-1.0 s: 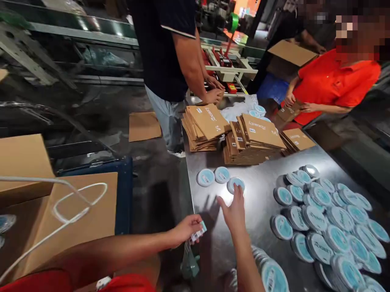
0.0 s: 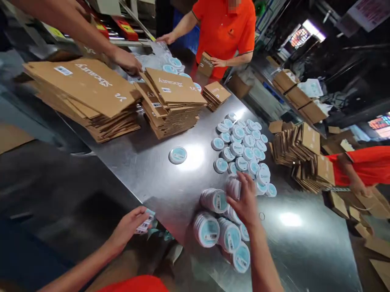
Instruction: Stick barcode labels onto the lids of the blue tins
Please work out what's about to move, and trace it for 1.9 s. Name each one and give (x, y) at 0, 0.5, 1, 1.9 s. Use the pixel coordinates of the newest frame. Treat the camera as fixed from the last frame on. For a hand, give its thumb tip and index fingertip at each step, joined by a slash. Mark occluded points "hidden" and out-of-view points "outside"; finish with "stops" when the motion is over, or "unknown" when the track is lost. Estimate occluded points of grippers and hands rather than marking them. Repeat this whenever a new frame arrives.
barcode label strip: (145, 221) (182, 229) (170, 228) (167, 215)
round blue tin: (232, 188) (268, 244) (251, 237) hidden
round blue tin: (236, 189) (271, 245) (254, 238) hidden
round blue tin: (178, 155) (178, 155) (178, 155) (238, 203)
left hand: (153, 212)/(150, 217) (190, 222)/(181, 224) (180, 222)/(171, 225) (176, 207)/(171, 211)
right hand: (228, 194)/(235, 173) (254, 242)/(268, 225) (234, 231)/(254, 214) (237, 210)/(242, 193)

